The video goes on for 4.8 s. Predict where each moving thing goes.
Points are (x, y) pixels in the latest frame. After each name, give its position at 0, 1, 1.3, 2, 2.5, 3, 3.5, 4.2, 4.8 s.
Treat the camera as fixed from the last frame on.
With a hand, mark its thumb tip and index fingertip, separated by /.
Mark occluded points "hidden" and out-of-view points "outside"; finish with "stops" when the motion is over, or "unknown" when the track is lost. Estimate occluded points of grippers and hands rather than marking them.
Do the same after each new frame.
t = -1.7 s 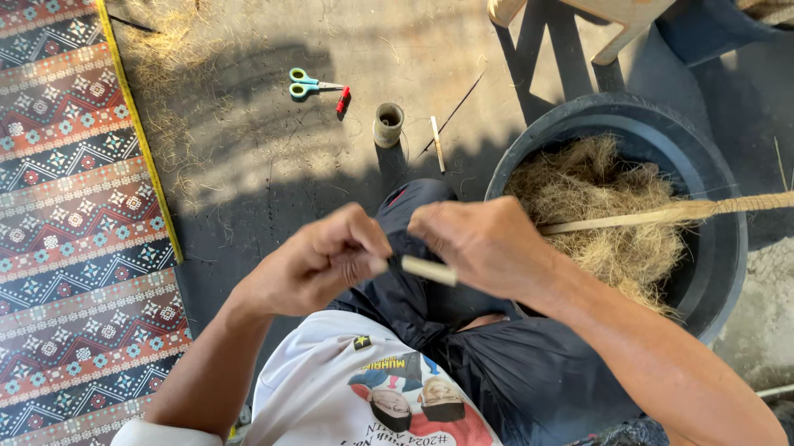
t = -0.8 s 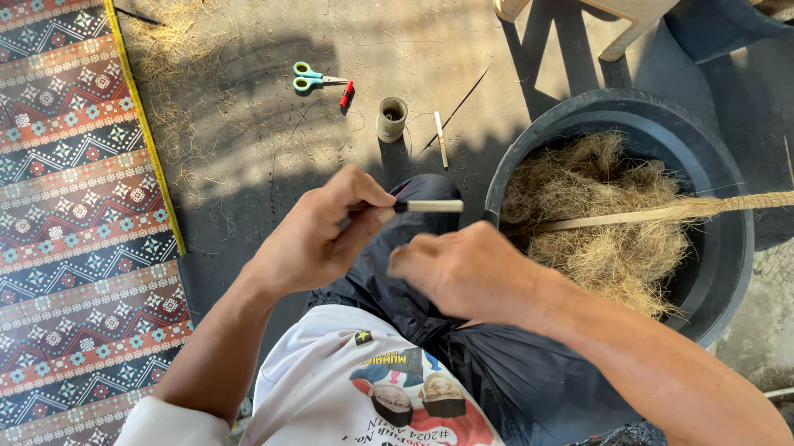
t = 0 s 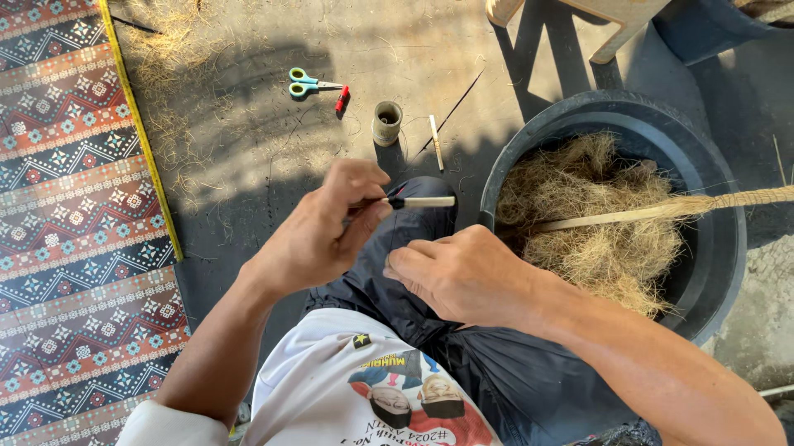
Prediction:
small wooden stick with black thread wrapping: (402, 202) (332, 122) (270, 93) (279, 106) (265, 89) (377, 147) (394, 149) (435, 251) (434, 242)
left hand: (383, 219)/(375, 191) (323, 138)/(339, 116) (264, 111)/(277, 84) (273, 116)/(281, 103) (264, 101)/(266, 82) (359, 159)/(372, 150) (379, 174)/(391, 157) (412, 246)/(424, 237) (415, 239)/(424, 231)
right hand: (398, 275)/(414, 265) (413, 237)/(432, 231) (422, 227)/(438, 224) (483, 236)/(506, 261) (458, 163)/(455, 158) (457, 208)/(518, 235) (467, 168)/(504, 200) (487, 150)/(523, 182) (490, 155)/(546, 188)

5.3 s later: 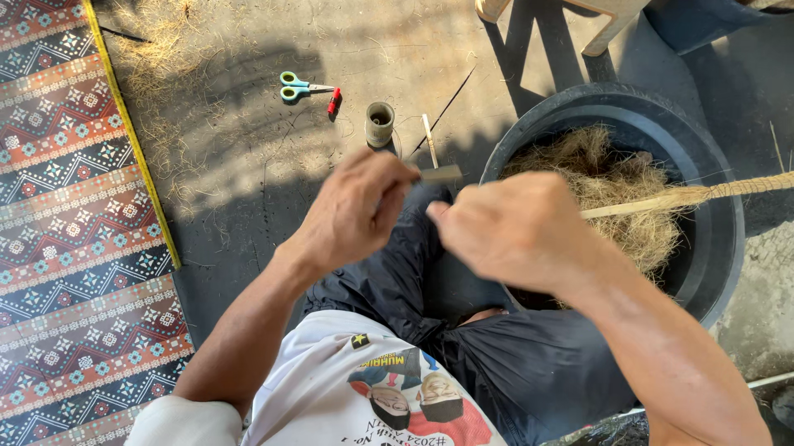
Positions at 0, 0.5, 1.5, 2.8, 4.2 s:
small wooden stick with black thread wrapping: (419, 176) (411, 152) (415, 171) (355, 117) (359, 109)
left hand: (403, 186)/(412, 175) (398, 165)/(402, 150) (402, 188)/(408, 171) (353, 134)/(357, 118) (349, 128)/(356, 109)
right hand: (437, 219)/(482, 239) (424, 234)/(465, 236) (431, 209)/(446, 202) (420, 248)/(404, 221) (424, 216)/(417, 203)

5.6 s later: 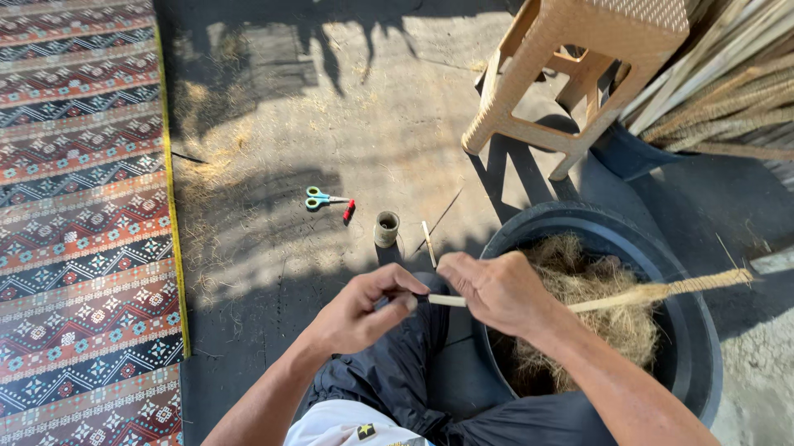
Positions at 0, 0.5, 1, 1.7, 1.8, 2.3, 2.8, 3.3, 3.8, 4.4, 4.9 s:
small wooden stick with black thread wrapping: (426, 299) (412, 260) (410, 291) (412, 284) (418, 305) (410, 266) (418, 292) (413, 282) (413, 301) (405, 282) (410, 301)
left hand: (410, 298)/(421, 290) (401, 277)/(409, 269) (402, 297)/(412, 287) (397, 294)/(407, 283) (403, 301)/(415, 292) (390, 284)/(402, 272) (404, 295)/(407, 282) (397, 294)/(400, 284) (395, 304)/(401, 294) (388, 299)/(389, 289) (398, 303)/(401, 296)
right hand: (437, 284)/(437, 279) (432, 291)/(433, 288) (430, 303)/(424, 294) (430, 293)/(426, 285) (437, 286)/(429, 278) (422, 306)/(418, 295) (431, 284)/(431, 276) (426, 304)/(422, 294) (422, 297)/(420, 287) (422, 312)/(415, 299) (422, 312)/(421, 305)

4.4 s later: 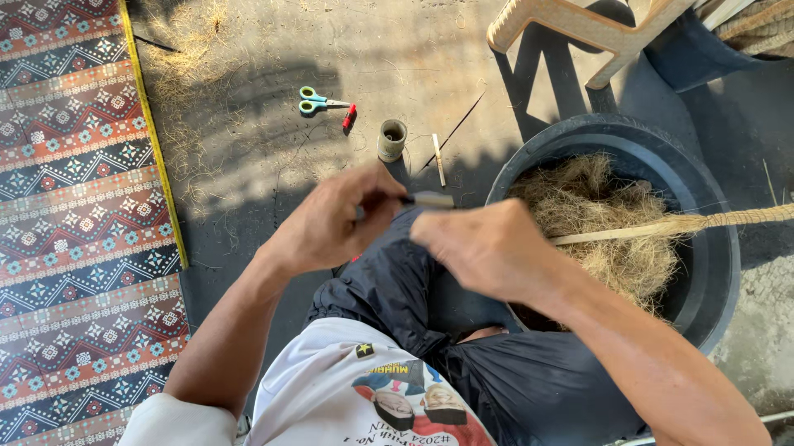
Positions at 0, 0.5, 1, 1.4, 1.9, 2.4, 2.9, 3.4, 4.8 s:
small wooden stick with black thread wrapping: (412, 198) (417, 221) (413, 217) (424, 236) (419, 203) (429, 248) (417, 207) (412, 268) (421, 218)
left hand: (391, 217)/(394, 206) (403, 223)/(407, 215) (397, 223)/(400, 213) (405, 232)/(411, 223) (397, 221)/(403, 213) (410, 243)/(418, 233) (399, 227)/(405, 215) (395, 257)/(402, 251) (398, 235)/(402, 224)
right hand: (431, 234)/(423, 219) (431, 233)/(430, 226) (438, 231)/(432, 218) (439, 220)/(439, 208) (430, 249)/(425, 231) (436, 230)/(434, 219) (429, 250)/(425, 242) (428, 262)/(424, 252) (432, 258)/(429, 249)

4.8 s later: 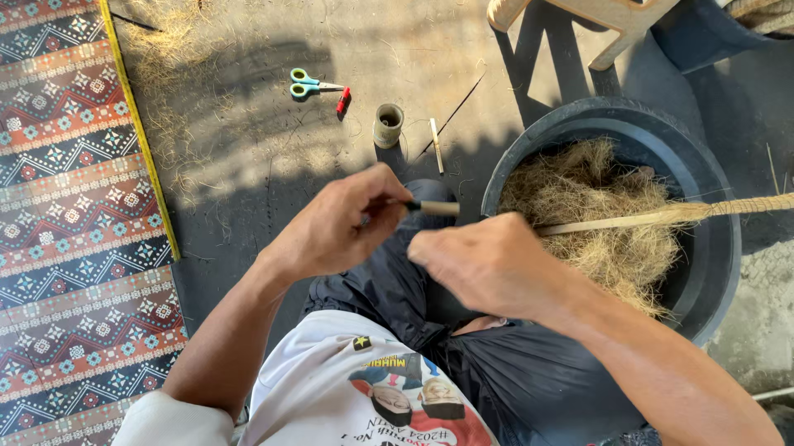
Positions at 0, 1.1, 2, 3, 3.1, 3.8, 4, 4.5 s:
small wooden stick with black thread wrapping: (418, 206) (418, 245) (408, 216) (418, 225) (426, 240) (419, 250) (412, 222) (417, 218)
left hand: (395, 224)/(399, 213) (395, 239)/(404, 228) (391, 226)/(398, 214) (398, 227)/(407, 217) (405, 235)/(414, 224) (399, 239)/(408, 231) (397, 228)/(401, 218) (400, 226)/(409, 215)
right hand: (431, 248)/(427, 240) (436, 218)/(430, 209) (427, 226)/(425, 215) (430, 223)/(429, 209) (438, 225)/(431, 210) (439, 231)/(430, 214) (430, 238)/(425, 224) (426, 242)/(424, 229)

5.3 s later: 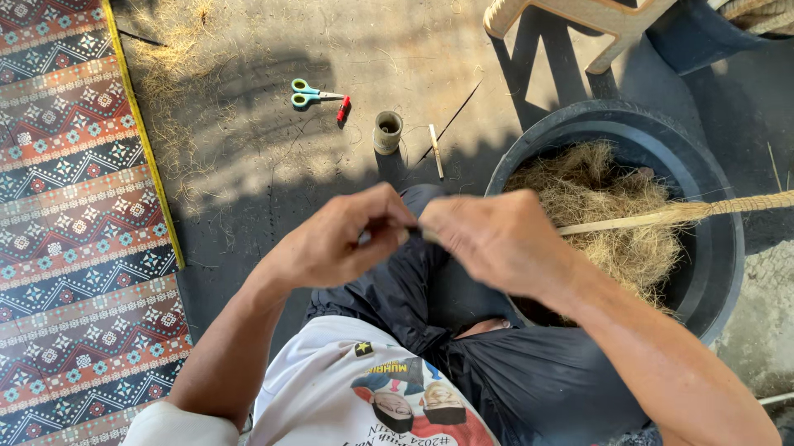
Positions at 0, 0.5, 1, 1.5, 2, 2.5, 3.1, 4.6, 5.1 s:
small wooden stick with black thread wrapping: (418, 232) (416, 209) (420, 237) (412, 203) (425, 244) (413, 194) (413, 217) (407, 194) (291, 167)
left hand: (397, 234)/(403, 222) (397, 221)/(403, 209) (401, 236)/(407, 224) (392, 218)/(398, 208) (404, 239)/(411, 226) (391, 215)/(394, 206) (397, 223)/(404, 213) (389, 207)/(400, 180) (291, 169)/(294, 154)
right hand: (428, 231)/(426, 221) (421, 253)/(422, 242) (432, 227)/(431, 215) (420, 251)/(418, 232) (432, 215)/(429, 203) (427, 236)/(420, 221) (424, 236)/(423, 223) (415, 243)/(413, 231) (403, 233)/(409, 228)

